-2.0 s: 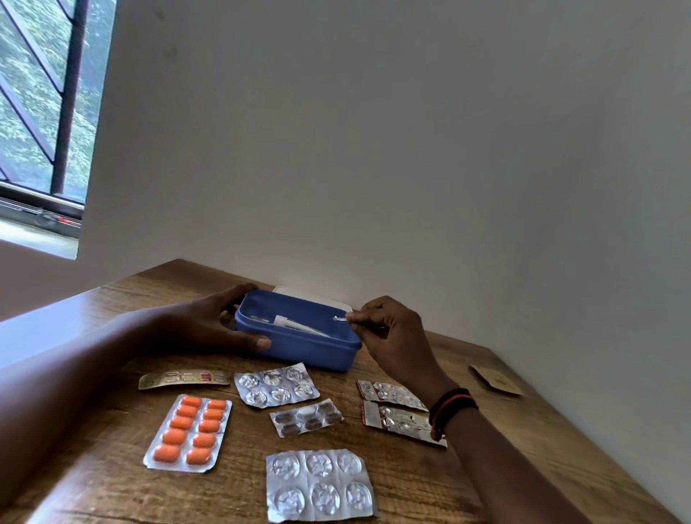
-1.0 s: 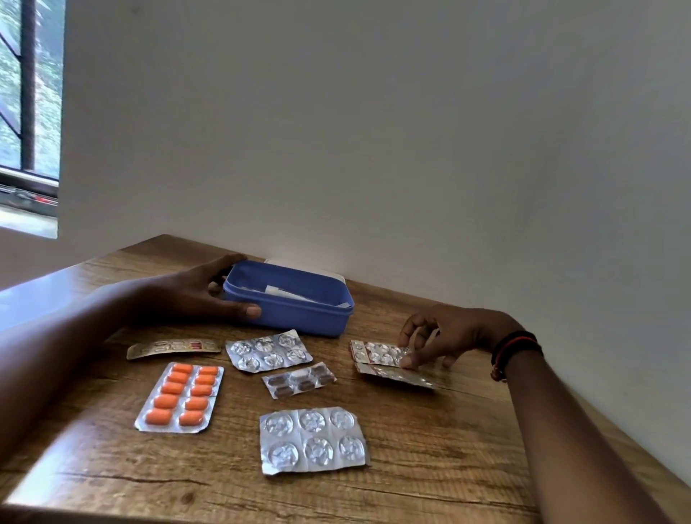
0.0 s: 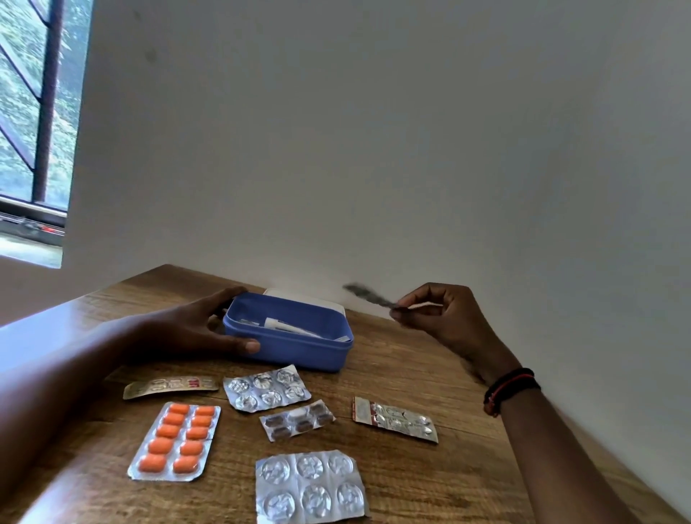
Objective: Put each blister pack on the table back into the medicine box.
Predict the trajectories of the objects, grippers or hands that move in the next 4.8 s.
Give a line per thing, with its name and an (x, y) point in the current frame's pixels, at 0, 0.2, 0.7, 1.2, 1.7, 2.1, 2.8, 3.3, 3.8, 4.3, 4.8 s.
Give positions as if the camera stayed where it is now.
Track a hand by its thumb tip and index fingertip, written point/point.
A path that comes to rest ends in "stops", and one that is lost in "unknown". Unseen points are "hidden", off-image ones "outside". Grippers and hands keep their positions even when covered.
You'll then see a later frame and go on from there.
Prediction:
narrow silver blister strip with red band: (370, 296) (353, 304) (308, 334) hidden hidden hidden hidden hidden hidden hidden hidden
narrow silver blister strip with red band: (395, 419) (395, 419) (395, 419) (395, 419) (386, 398) (390, 362) (355, 317) (317, 313) hidden hidden hidden
crumpled silver six-pocket blister pack: (267, 389) (267, 389) (267, 389) (267, 389) (267, 389) (267, 389) (267, 389) (267, 389) (267, 389) (329, 388) (355, 389)
right hand: (395, 316)/(402, 308) (379, 306)/(384, 299) (361, 327)/(335, 324) (397, 391)/(391, 375) (395, 408)/(395, 390) (407, 380)/(402, 358) (383, 315)/(385, 311) (350, 317)/(345, 309) (316, 342)/(308, 327) (340, 387)/(337, 389) (373, 393)/(365, 355)

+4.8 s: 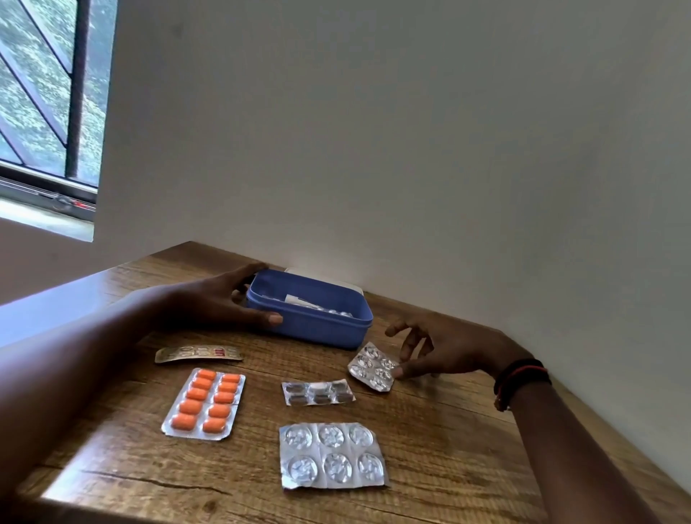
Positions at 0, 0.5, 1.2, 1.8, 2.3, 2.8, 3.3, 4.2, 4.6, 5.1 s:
crumpled silver six-pocket blister pack: (374, 367) (395, 359) (384, 280) (339, 299) (326, 310) hidden hidden hidden hidden hidden
small clear blister pack with one white pill: (318, 392) (318, 392) (318, 392) (318, 392) (318, 392) (336, 381) (360, 371) (369, 298) (345, 290) hidden
right hand: (392, 371)/(384, 334) (403, 349)/(408, 337) (405, 292)/(403, 281) (358, 290)/(357, 290) (348, 331)/(348, 327) (349, 384)/(356, 381) (375, 386)/(377, 371) (385, 300)/(394, 297) (365, 292)/(361, 285) (348, 305)/(351, 307)

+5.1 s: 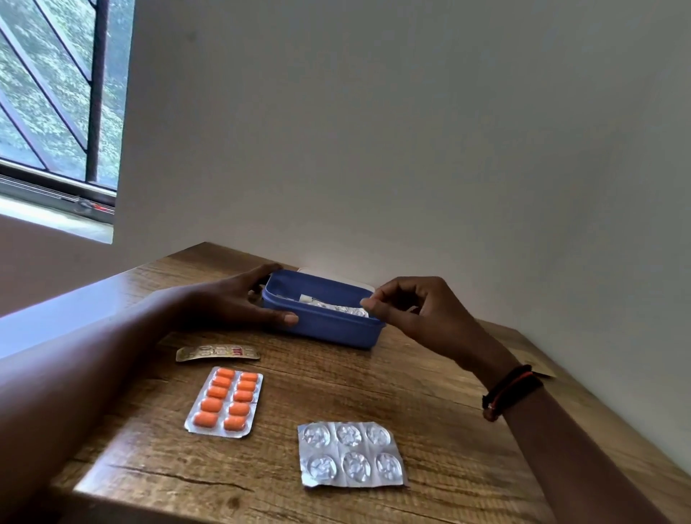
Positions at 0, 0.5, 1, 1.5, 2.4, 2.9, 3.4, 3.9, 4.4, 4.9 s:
large silver six-pocket blister pack: (350, 454) (354, 419) (369, 379) (361, 295) (342, 308) hidden hidden hidden hidden hidden
blister pack of orange pills: (225, 401) (225, 401) (225, 401) (225, 401) (225, 401) (271, 386) (312, 373) (323, 375) (327, 309) (350, 291)
right hand: (364, 304)/(366, 306) (363, 422)/(350, 387) (373, 396)/(368, 360) (379, 303)/(381, 301) (353, 310)/(334, 296) (258, 411)/(255, 372) (301, 396)/(297, 329) (311, 400)/(313, 350) (350, 320)/(346, 313) (351, 291)/(358, 267)

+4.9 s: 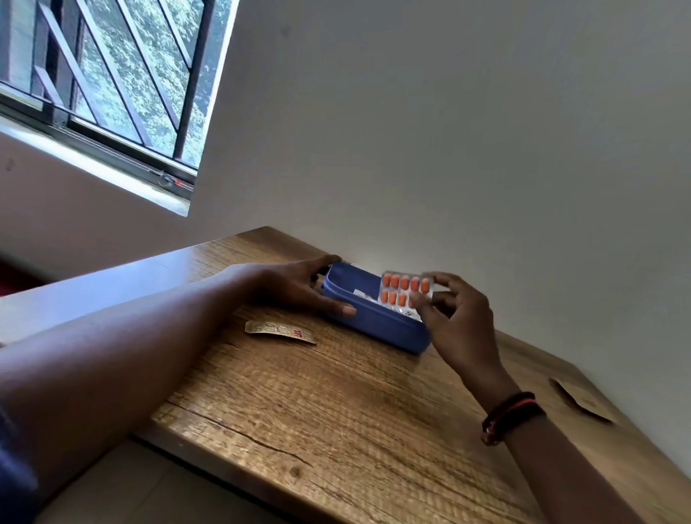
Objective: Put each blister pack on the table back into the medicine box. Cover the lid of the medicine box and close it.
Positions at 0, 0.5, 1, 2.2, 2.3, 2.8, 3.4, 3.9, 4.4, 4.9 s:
blister pack of orange pills: (406, 294) (390, 304) (390, 304) (390, 304) (390, 304) (390, 304) hidden hidden hidden hidden
curved gold blister strip: (280, 331) (278, 329) (319, 350) (390, 307) (390, 307) (390, 307) hidden hidden hidden hidden
white plastic box lid: (387, 278) (387, 278) (387, 278) (387, 278) (387, 278) (386, 280) (398, 301) (375, 290) stops
left hand: (353, 311)/(347, 264) (353, 311)/(346, 265) (356, 312)/(345, 263) (355, 307)/(346, 257) (356, 308)/(347, 256) (351, 308)/(350, 259) (349, 311)/(345, 257) (347, 312)/(347, 246) (346, 315)/(350, 254) (346, 316)/(351, 257)
right hand: (411, 294)/(420, 271) (292, 358)/(279, 320) (330, 359)/(318, 349) (428, 266)/(423, 260) (430, 276)/(428, 265) (415, 312)/(414, 309) (419, 284)/(414, 291) (366, 277)/(365, 276) (351, 284)/(360, 261) (349, 292)/(360, 263)

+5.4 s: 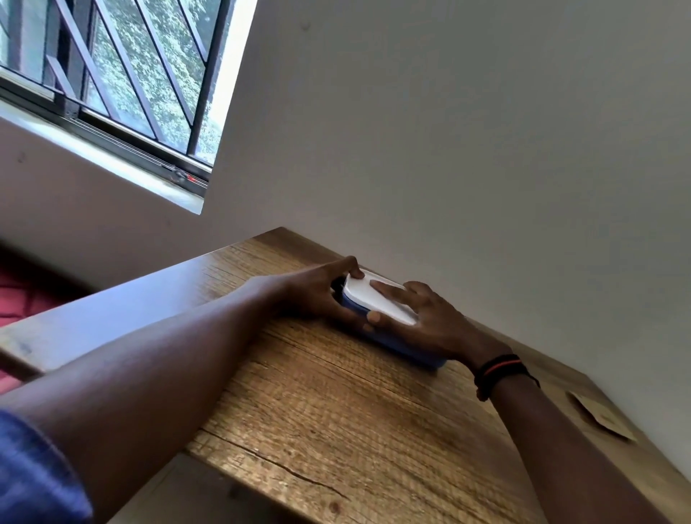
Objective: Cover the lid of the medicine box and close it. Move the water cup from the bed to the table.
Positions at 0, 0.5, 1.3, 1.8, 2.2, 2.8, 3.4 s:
blue plastic medicine box: (391, 328) (386, 298) (387, 284) stops
white plastic box lid: (390, 299) (397, 281) (391, 266) stops
clear glass water cup: hidden hidden hidden outside outside outside (366, 231)
left hand: (370, 328)/(366, 281) (364, 309)/(350, 249) (328, 315)/(324, 294) outside outside outside (454, 240)/(373, 192)
right hand: (376, 315)/(372, 278) (395, 307)/(390, 285) (355, 337)/(368, 315) outside outside outside (322, 280)/(359, 227)

